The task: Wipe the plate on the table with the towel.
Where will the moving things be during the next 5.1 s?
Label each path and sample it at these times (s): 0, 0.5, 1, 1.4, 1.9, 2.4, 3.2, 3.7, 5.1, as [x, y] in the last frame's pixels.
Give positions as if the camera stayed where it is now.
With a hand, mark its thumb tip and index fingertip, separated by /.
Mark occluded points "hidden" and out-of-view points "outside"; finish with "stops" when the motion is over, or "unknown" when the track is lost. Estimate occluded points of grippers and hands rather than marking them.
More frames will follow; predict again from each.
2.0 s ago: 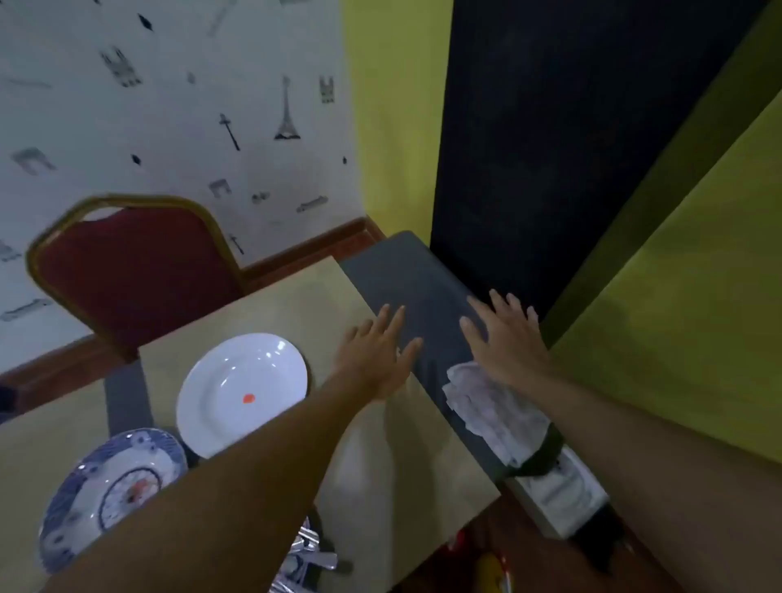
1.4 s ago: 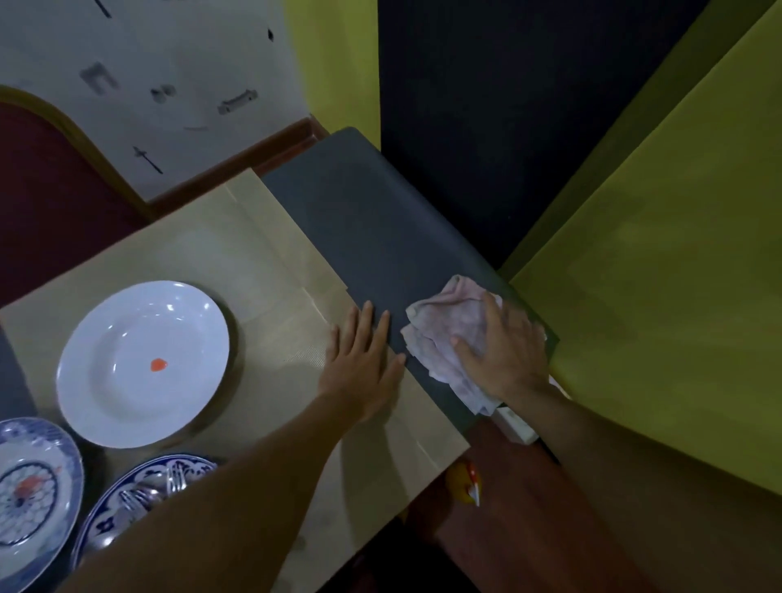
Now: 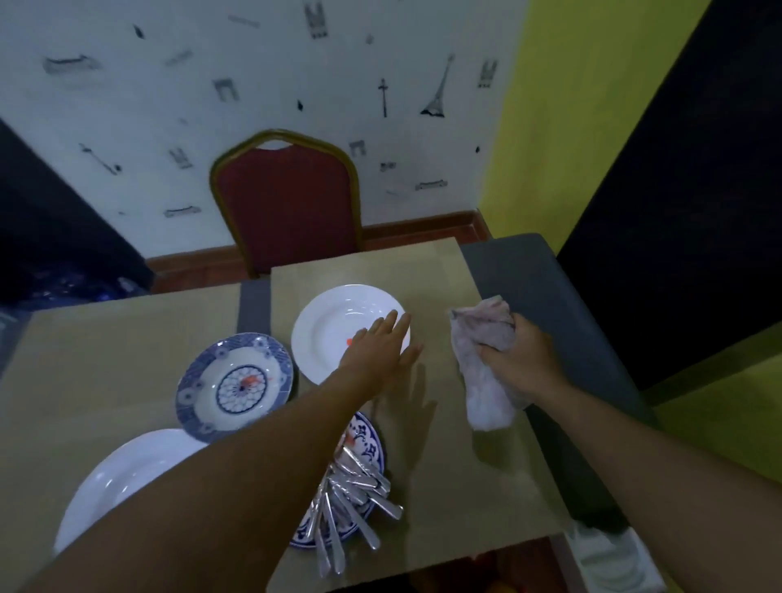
pale pink towel: [484, 361] [348, 350] [206, 369] [114, 392] [76, 410] outside outside outside outside
large white plate: [125, 487] [125, 487] [125, 487] [131, 526] [108, 551] [15, 474] outside outside outside
left hand: [419, 340]/[407, 309] [286, 341]/[275, 318] [162, 387]/[155, 368] [87, 488]/[102, 464] [60, 525]/[83, 511] outside/[8, 458] outside outside outside
right hand: [471, 337]/[484, 329] [348, 324]/[361, 311] [229, 341]/[245, 324] [145, 366]/[165, 345] [111, 380]/[133, 356] [29, 359]/[52, 339] outside outside outside

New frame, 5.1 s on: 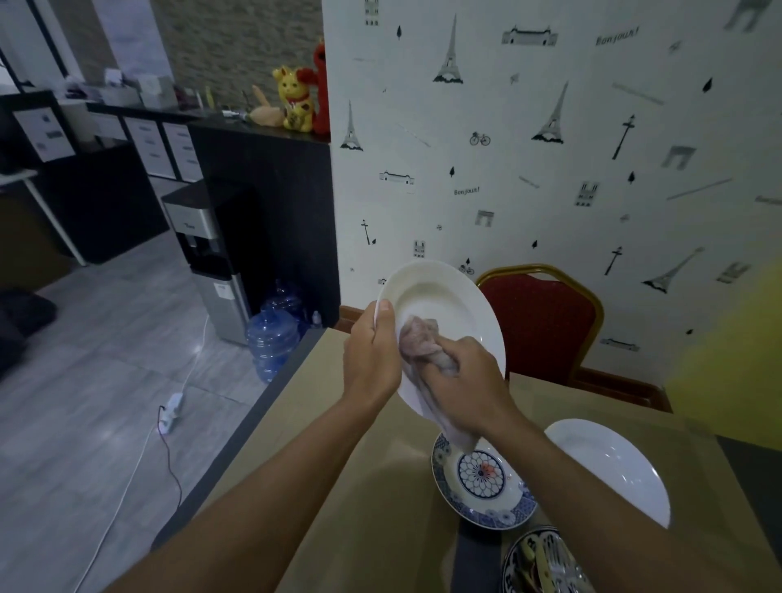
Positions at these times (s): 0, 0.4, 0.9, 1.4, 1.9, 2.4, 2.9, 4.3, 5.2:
pale pink towel: [424, 352] [459, 307] [439, 316] [476, 321] [449, 320] [450, 334] [478, 314] [439, 370] [473, 419]
large white plate: [440, 333] [451, 333] [471, 333] [447, 326] [471, 310] [470, 311] [470, 301] [441, 349] [395, 549]
left hand: [380, 296]/[405, 314] [394, 295]/[422, 311] [409, 289]/[431, 300] [398, 282]/[421, 301] [416, 290]/[438, 315] [420, 279]/[433, 314] [408, 263]/[430, 291] [392, 313]/[413, 328] [352, 529]/[349, 517]
right hand: [420, 351]/[416, 364] [468, 317]/[466, 290] [434, 299]/[429, 301] [488, 325]/[489, 293] [454, 311]/[446, 315] [443, 333]/[433, 330] [487, 316]/[484, 285] [441, 356]/[427, 346] [469, 394]/[466, 385]

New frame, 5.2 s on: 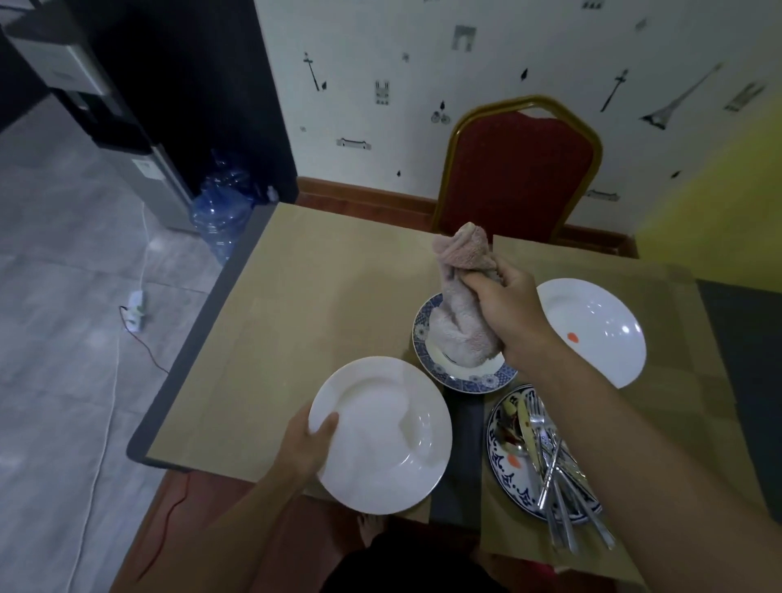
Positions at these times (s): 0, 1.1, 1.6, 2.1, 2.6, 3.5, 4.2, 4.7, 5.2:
pale pink towel: [462, 297] [580, 335] [590, 311] [572, 202] [528, 199] [552, 158] [559, 161] [549, 226] [544, 284]
large white plate: [381, 434] [410, 427] stops
small blue-rimmed patterned plate: [461, 351] [494, 333] [504, 315] [599, 215] [632, 209] [598, 191] [572, 222] [558, 225] [569, 247]
left hand: [336, 413]/[332, 402] [428, 346]/[428, 353] [437, 303]/[437, 310] [480, 192]/[504, 188] [489, 169]/[523, 192] [494, 138]/[496, 107] [478, 161]/[509, 148] [473, 161]/[502, 155] [491, 196]/[510, 189]
right hand: [457, 268]/[454, 258] [583, 305]/[581, 297] [596, 280]/[593, 271] [599, 200]/[585, 160] [547, 173]/[528, 154] [582, 149]/[586, 96] [588, 163]/[600, 107] [570, 219]/[565, 174] [545, 277]/[541, 255]

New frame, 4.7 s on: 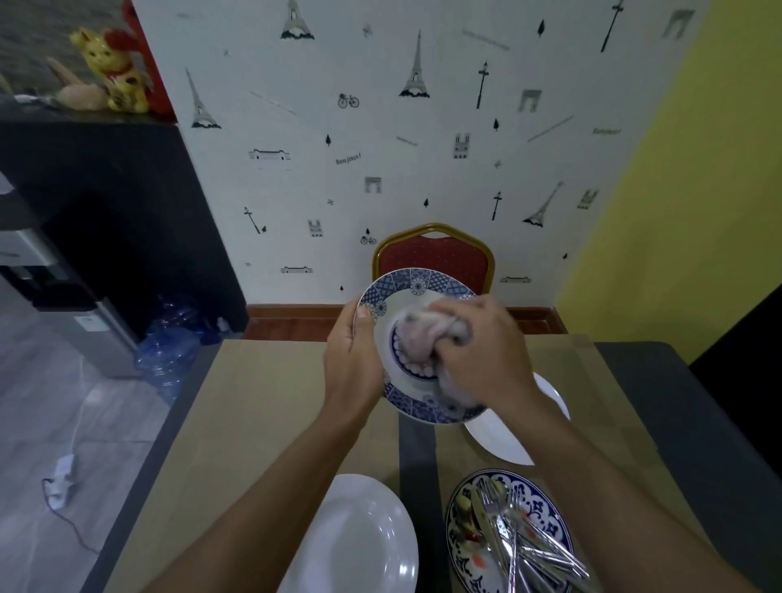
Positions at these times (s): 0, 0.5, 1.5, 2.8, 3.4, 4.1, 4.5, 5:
pale pink towel: [430, 339] [440, 384] [500, 365] [597, 386] [559, 335] [515, 309] [530, 321] [521, 314]
small blue-rimmed patterned plate: [419, 346] [442, 354] [409, 433] stops
white plate: [513, 421] [513, 421] [513, 421] [534, 397] [566, 351] [557, 350] [549, 353] [538, 330]
left hand: [360, 305]/[382, 296] [385, 322]/[400, 313] [369, 411]/[373, 410] [477, 393]/[471, 394] [482, 336]/[494, 326] [466, 316]/[481, 307] [464, 314]/[481, 311] [454, 298]/[477, 291]
right hand: [442, 331]/[432, 300] [440, 378]/[432, 361] [499, 352]/[496, 339] [595, 364]/[594, 365] [572, 338]/[561, 314] [531, 306]/[521, 279] [538, 311]/[535, 305] [540, 313]/[527, 291]

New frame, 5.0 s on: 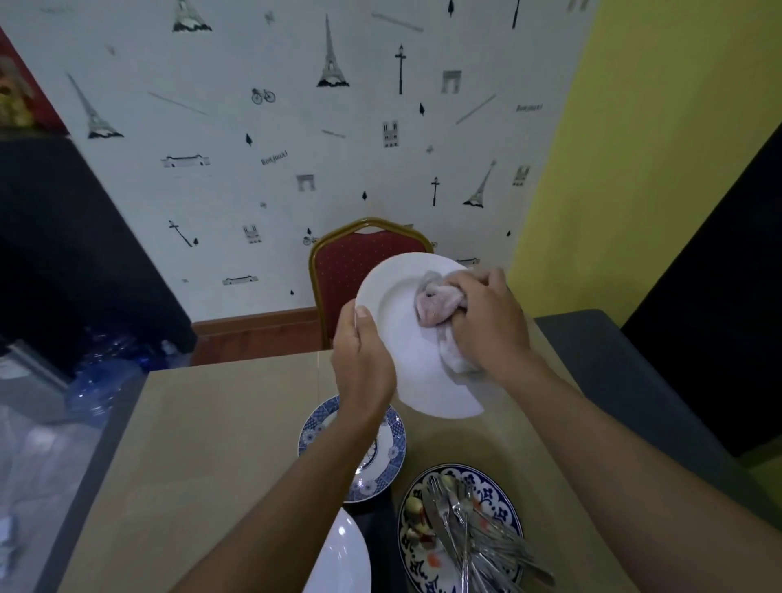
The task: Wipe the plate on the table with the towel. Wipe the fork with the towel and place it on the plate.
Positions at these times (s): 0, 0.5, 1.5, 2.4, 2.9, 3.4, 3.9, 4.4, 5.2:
pale pink towel: [440, 309] [416, 340] [475, 326] [524, 357] [523, 368] [513, 373] [491, 394] [503, 429] [489, 425]
white plate: [428, 336] [448, 322] [494, 314] [538, 319] [513, 341] [513, 343] [442, 476] stops
silver fork: [467, 523] [467, 523] [467, 523] [467, 523] [467, 523] [467, 523] [467, 523] [462, 524] [434, 420]
left hand: [359, 305]/[383, 295] [374, 299]/[399, 312] [402, 294]/[424, 307] [425, 345]/[430, 344] [416, 393]/[411, 389] [423, 427]/[411, 407] [454, 468]/[439, 477] [464, 550]/[455, 549] [434, 428]/[437, 436]
right hand: [458, 306]/[444, 285] [420, 318]/[410, 304] [492, 309]/[491, 317] [524, 339]/[517, 340] [518, 355]/[516, 357] [508, 361]/[508, 363] [476, 370]/[482, 376] [488, 405]/[495, 412] [480, 397]/[477, 402]

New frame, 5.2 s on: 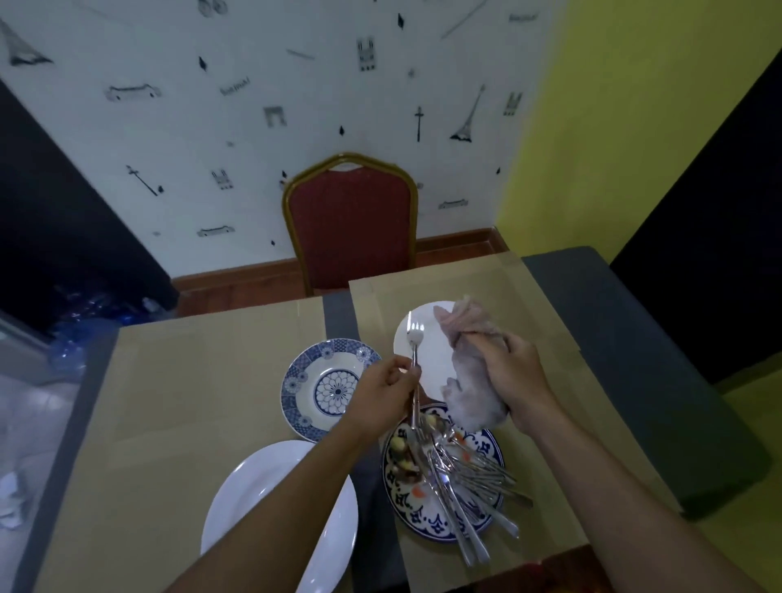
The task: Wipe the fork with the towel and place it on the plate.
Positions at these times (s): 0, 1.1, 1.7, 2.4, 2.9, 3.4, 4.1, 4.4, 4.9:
pale pink towel: [470, 363] [423, 337] [435, 314] [425, 301] [384, 291] [417, 274] [365, 313] [384, 297] [399, 306]
silver fork: [415, 361] [395, 340] [396, 323] [366, 293] [375, 254] [358, 283] [363, 235] [365, 285] [382, 273]
left hand: [415, 369]/[418, 376] [403, 339]/[403, 346] [389, 346]/[386, 377] [349, 315]/[368, 331] [360, 305]/[368, 328] [330, 304]/[359, 319] [349, 275]/[368, 301] [363, 299]/[370, 318] [367, 303]/[365, 328]
right hand: [462, 335]/[459, 340] [399, 289]/[404, 312] [432, 256]/[426, 275] [433, 265]/[431, 252] [388, 289]/[370, 250] [421, 242]/[413, 214] [349, 276]/[353, 244] [367, 255]/[386, 256] [375, 267]/[379, 271]

